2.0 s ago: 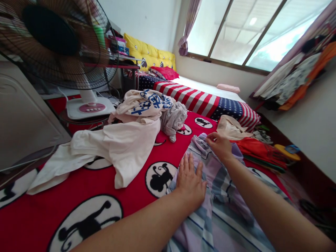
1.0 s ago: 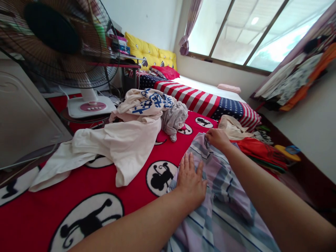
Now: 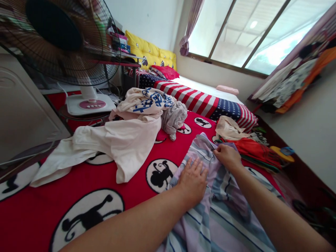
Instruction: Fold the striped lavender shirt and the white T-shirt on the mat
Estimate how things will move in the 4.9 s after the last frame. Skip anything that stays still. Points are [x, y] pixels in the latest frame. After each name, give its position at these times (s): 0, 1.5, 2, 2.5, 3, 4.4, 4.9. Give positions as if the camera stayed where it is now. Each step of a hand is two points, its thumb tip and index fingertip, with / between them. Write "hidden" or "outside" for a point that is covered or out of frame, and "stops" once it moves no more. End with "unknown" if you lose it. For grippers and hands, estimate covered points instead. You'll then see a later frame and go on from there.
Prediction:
striped lavender shirt: [220, 196] outside [236, 250] [241, 245] [228, 229] [212, 240] [208, 239]
left hand: [209, 181]/[208, 169] [208, 172]/[213, 169] outside/[152, 249] [218, 191]/[223, 187] [216, 179]/[215, 164] [213, 174]/[208, 172] [214, 163]/[213, 159]
right hand: [216, 149]/[217, 150] [227, 238]/[215, 224] outside outside outside outside unknown

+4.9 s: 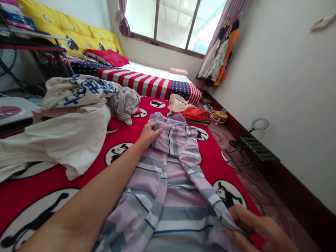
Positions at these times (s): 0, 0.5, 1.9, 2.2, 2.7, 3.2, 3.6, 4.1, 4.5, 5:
striped lavender shirt: [169, 181] [166, 171] [168, 167] [166, 172] [164, 177] [166, 181] [165, 181] [170, 142] stops
left hand: [163, 130]/[163, 128] [154, 125]/[152, 118] [155, 129]/[158, 123] [164, 137]/[162, 129] [159, 134]/[161, 129] [129, 171]/[140, 168] [89, 239]/[125, 239] [161, 129]/[158, 130] [160, 168]/[160, 152] [152, 163]/[156, 164]

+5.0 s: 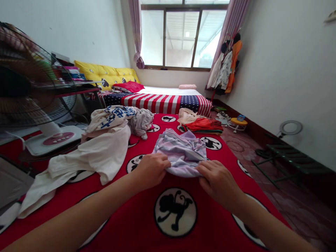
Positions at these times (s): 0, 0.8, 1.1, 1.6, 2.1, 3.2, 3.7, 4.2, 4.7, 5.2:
striped lavender shirt: [181, 153] [177, 190] [179, 189] [180, 186] [182, 186] [170, 186] [170, 188] [173, 185] [171, 194] [176, 195]
left hand: [164, 171]/[167, 173] [201, 174]/[198, 166] [198, 152]/[194, 157] [188, 140]/[186, 139] [203, 137]/[202, 136] [152, 154]/[153, 153] [165, 167]/[162, 169] [148, 212]/[148, 180] [126, 226]/[134, 214] outside/[173, 244]
right hand: [201, 176]/[196, 176] [210, 165]/[206, 165] [215, 178]/[213, 177] [207, 195]/[200, 176] [211, 213]/[199, 184] [165, 146]/[166, 147] [177, 135]/[178, 135] [166, 128]/[167, 127] [201, 222]/[199, 222] [218, 242]/[210, 239]

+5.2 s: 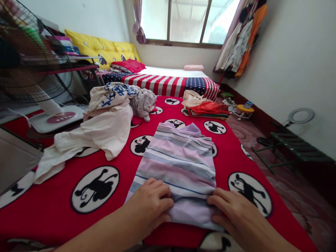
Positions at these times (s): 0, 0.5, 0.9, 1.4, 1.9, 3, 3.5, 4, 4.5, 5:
striped lavender shirt: [178, 172] [177, 171] [177, 158] [176, 140] [176, 144] stops
left hand: [171, 216]/[174, 210] [168, 137]/[163, 122] [170, 128]/[171, 123] [181, 171]/[183, 161] [180, 175]/[179, 177] [198, 144]/[196, 132] [163, 118]/[161, 110] [155, 118]/[157, 116] [166, 117]/[166, 119] [173, 129]/[165, 119]
right hand: [215, 210]/[208, 208] [207, 146]/[214, 135] [196, 132]/[194, 131] [206, 166]/[205, 162] [209, 178]/[212, 183] [196, 120]/[197, 121] [195, 121]/[197, 119] [193, 115]/[193, 115] [184, 118]/[183, 117] [181, 123]/[185, 117]

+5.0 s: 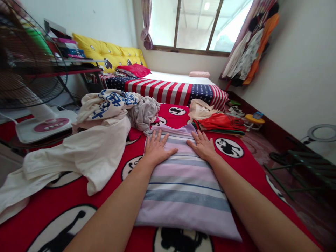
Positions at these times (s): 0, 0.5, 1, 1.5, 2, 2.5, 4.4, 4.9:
striped lavender shirt: [181, 176] [181, 176] [181, 176] [182, 175] [184, 175] [183, 176] [181, 124] [196, 119]
right hand: [187, 140]/[192, 131] [194, 160]/[197, 147] [193, 194]/[190, 167] [211, 148]/[209, 145] [203, 136]/[203, 136] [196, 133]/[197, 132] unknown

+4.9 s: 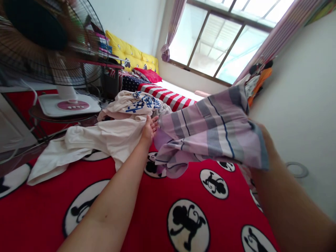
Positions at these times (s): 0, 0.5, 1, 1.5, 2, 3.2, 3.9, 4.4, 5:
striped lavender shirt: [207, 133] [214, 156] [221, 184] [219, 183] [226, 187] [213, 183] [210, 182] [212, 183] [213, 183]
left hand: [148, 115]/[158, 117] [186, 136]/[183, 135] [202, 214]/[203, 194] [193, 184]/[200, 184] [188, 174]/[197, 173] [204, 168]/[199, 154] [203, 168]/[202, 154] [199, 191]/[204, 166] [194, 163]/[199, 163]

